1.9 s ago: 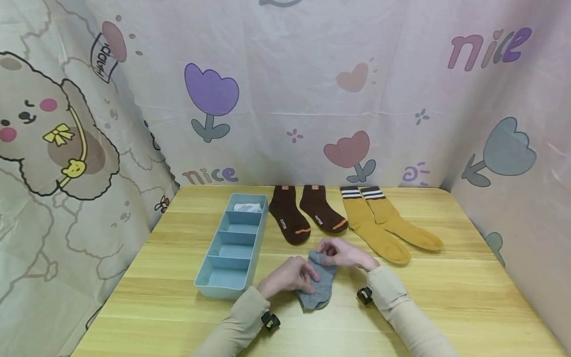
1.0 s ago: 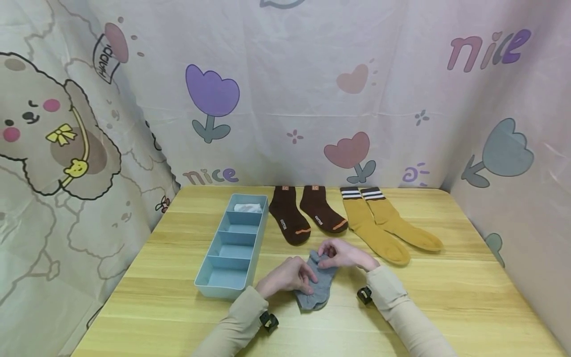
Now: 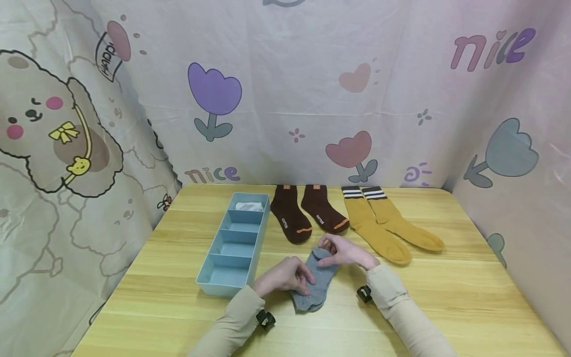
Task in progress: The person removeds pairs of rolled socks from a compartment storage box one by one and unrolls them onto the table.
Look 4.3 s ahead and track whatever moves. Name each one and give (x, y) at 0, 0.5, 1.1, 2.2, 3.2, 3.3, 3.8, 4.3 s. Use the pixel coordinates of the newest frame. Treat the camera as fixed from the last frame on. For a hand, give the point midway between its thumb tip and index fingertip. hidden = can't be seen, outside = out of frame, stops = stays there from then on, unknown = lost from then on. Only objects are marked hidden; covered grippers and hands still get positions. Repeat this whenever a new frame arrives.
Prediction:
gray ankle sock: (318, 280) (318, 276) (317, 276) (317, 271) (322, 278) (322, 279) (324, 286) (334, 294)
gray ankle sock: (316, 287) (316, 284) (316, 284) (315, 280) (320, 286) (320, 287) (321, 293) (330, 301)
left hand: (305, 294) (305, 294) (305, 294) (292, 265) (295, 263) (297, 265) (298, 271) (313, 267)
right hand: (315, 258) (318, 248) (317, 254) (344, 275) (349, 289) (351, 292) (349, 300) (363, 322)

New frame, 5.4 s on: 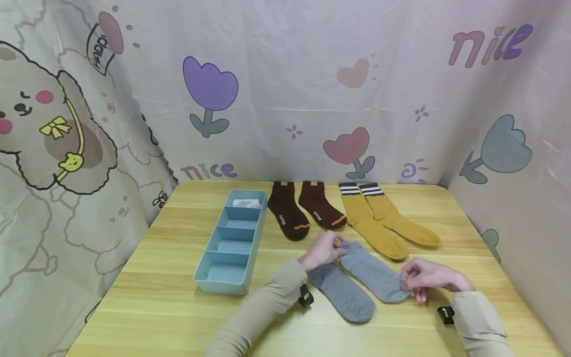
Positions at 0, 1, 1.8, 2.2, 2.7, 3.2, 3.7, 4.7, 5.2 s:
gray ankle sock: (372, 271) (367, 268) (385, 270) (386, 270) (412, 278) (427, 277) (430, 277) (446, 292) (446, 292)
gray ankle sock: (342, 293) (349, 300) (379, 304) (383, 306) (407, 313) (422, 312) (426, 312) stops
left hand: (342, 250) (344, 274) (363, 282) (367, 285) (392, 288) (408, 287) (412, 282) (366, 246) (308, 221)
right hand: (404, 293) (369, 301) (399, 303) (395, 299) (422, 305) (436, 305) (442, 306) (404, 278) (369, 259)

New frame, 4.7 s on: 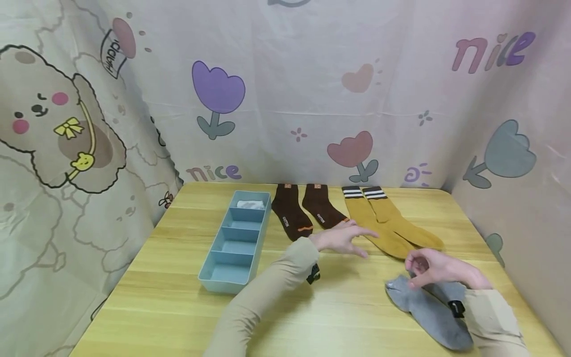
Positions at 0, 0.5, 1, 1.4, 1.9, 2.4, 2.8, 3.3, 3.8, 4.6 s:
pair of white socks: (251, 204) (251, 204) (251, 204) (251, 204) (251, 204) (251, 204) (249, 217) (251, 215) (254, 205) (310, 261)
blue compartment storage box: (237, 242) (237, 242) (237, 242) (237, 242) (237, 242) (237, 242) (237, 242) (242, 258) (235, 257) (228, 252)
left hand: (370, 248) (312, 222) (224, 212) (218, 219) (219, 233) (222, 240) (222, 240) (222, 238) (215, 234) (289, 260)
right hand: (407, 280) (372, 261) (330, 233) (313, 223) (286, 212) (250, 212) (242, 221) (242, 223) (247, 207) (306, 263)

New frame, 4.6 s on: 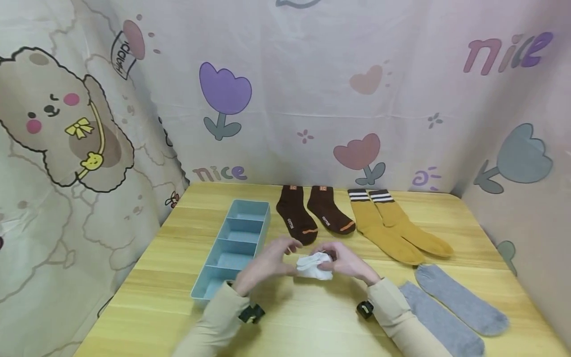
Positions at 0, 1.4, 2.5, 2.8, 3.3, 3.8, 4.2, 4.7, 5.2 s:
pair of white socks: (314, 266) (330, 278) (327, 291) stops
left hand: (293, 262) (310, 285) (318, 293) (319, 295) (317, 297) stops
right hand: (311, 266) (331, 276) (327, 273) (327, 275) (328, 271) (326, 273) (328, 266) stops

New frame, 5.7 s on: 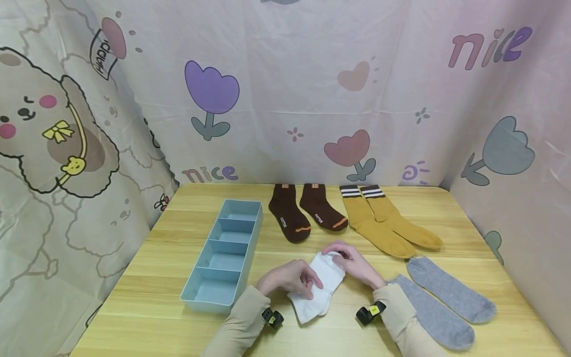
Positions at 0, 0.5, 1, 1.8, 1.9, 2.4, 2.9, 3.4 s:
pair of white socks: (320, 287) (321, 286) (319, 282) (316, 277) (315, 278) (312, 284) (310, 284) (319, 272)
left hand: (310, 297) (310, 297) (302, 293) (290, 263) (289, 262) (286, 262) (287, 252) (296, 239)
right hand: (322, 259) (324, 259) (327, 260) (338, 289) (337, 294) (332, 306) (331, 308) (346, 296)

